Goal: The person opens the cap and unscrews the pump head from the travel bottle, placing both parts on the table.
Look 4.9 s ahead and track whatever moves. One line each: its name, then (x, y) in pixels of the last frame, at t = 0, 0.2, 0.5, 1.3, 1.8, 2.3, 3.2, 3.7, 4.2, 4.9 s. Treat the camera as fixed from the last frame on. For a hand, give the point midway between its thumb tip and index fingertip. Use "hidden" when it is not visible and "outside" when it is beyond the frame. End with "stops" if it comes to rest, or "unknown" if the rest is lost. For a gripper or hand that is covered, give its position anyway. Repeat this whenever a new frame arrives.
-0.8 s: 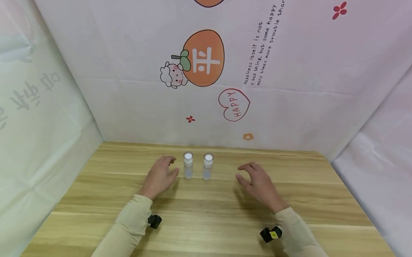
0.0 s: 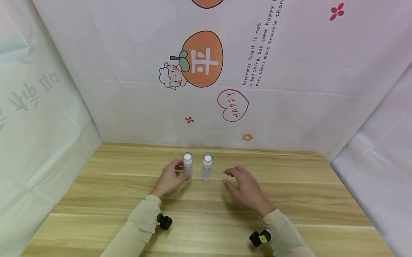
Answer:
clear travel bottle body: (188, 171) (188, 170) (189, 171) (188, 181) (194, 185) (197, 185) stops
clear plastic cap: (187, 157) (187, 157) (188, 159) (204, 171) (214, 180) (216, 183) (218, 182) (219, 181) (220, 182) (225, 181)
white pump head: (187, 162) (188, 162) (188, 163) (200, 173) (209, 181) (211, 183) stops
left hand: (192, 168) (193, 168) (194, 168) (198, 179) (204, 184) (206, 187) stops
right hand: (228, 177) (226, 179) (224, 179) (216, 180) (213, 182) (215, 185) (217, 184) (218, 183) (219, 184) (222, 182)

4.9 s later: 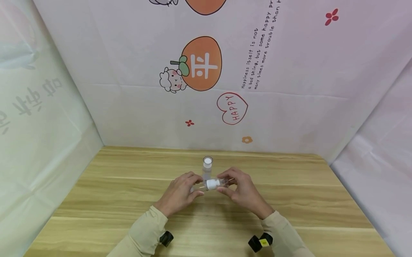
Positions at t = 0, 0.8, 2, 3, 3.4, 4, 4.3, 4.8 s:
clear plastic cap: (225, 183) (240, 177) (261, 175) (266, 176) stops
right hand: (222, 184) (239, 177) (262, 175) (267, 176) (267, 177) (266, 173) (266, 171) (262, 172)

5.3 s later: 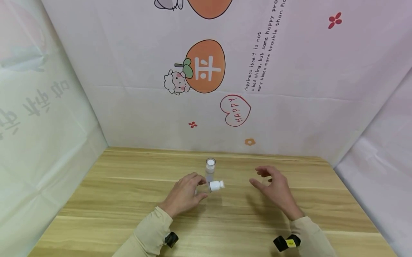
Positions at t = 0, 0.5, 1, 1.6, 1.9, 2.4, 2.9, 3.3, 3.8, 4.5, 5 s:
right hand: (257, 175) (248, 179) (241, 180) (234, 180) (230, 182) (225, 184) (222, 187) stops

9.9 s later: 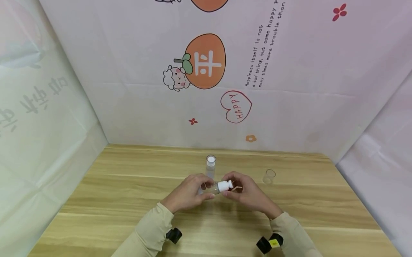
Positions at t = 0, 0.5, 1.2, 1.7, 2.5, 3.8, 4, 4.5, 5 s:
clear travel bottle body: (209, 188) (209, 190) (208, 189) (207, 188) (209, 189) (199, 187) (197, 186) (195, 185) (194, 183)
white pump head: (225, 186) (226, 186) (225, 185) (225, 185) (226, 186) (233, 181) (230, 180) (226, 179) (224, 177)
left hand: (218, 191) (219, 192) (218, 190) (218, 189) (218, 191) (207, 188) (205, 187) (203, 186) (202, 184)
right hand: (226, 189) (226, 188) (226, 184) (227, 189) (225, 188) (233, 179) (231, 178) (227, 178) (225, 178)

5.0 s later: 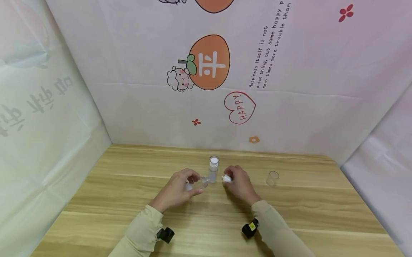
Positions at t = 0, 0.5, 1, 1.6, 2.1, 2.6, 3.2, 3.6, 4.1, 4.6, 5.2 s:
clear travel bottle body: (197, 184) (194, 181) (188, 177) (177, 172) (169, 171) (163, 171) (158, 169) stops
left hand: (205, 185) (202, 181) (196, 176) (185, 171) (174, 169) (168, 169) (162, 168) (162, 168) (161, 163) (163, 157) (176, 157)
right hand: (228, 179) (228, 179) (229, 178) (233, 178) (237, 180) (238, 183) stops

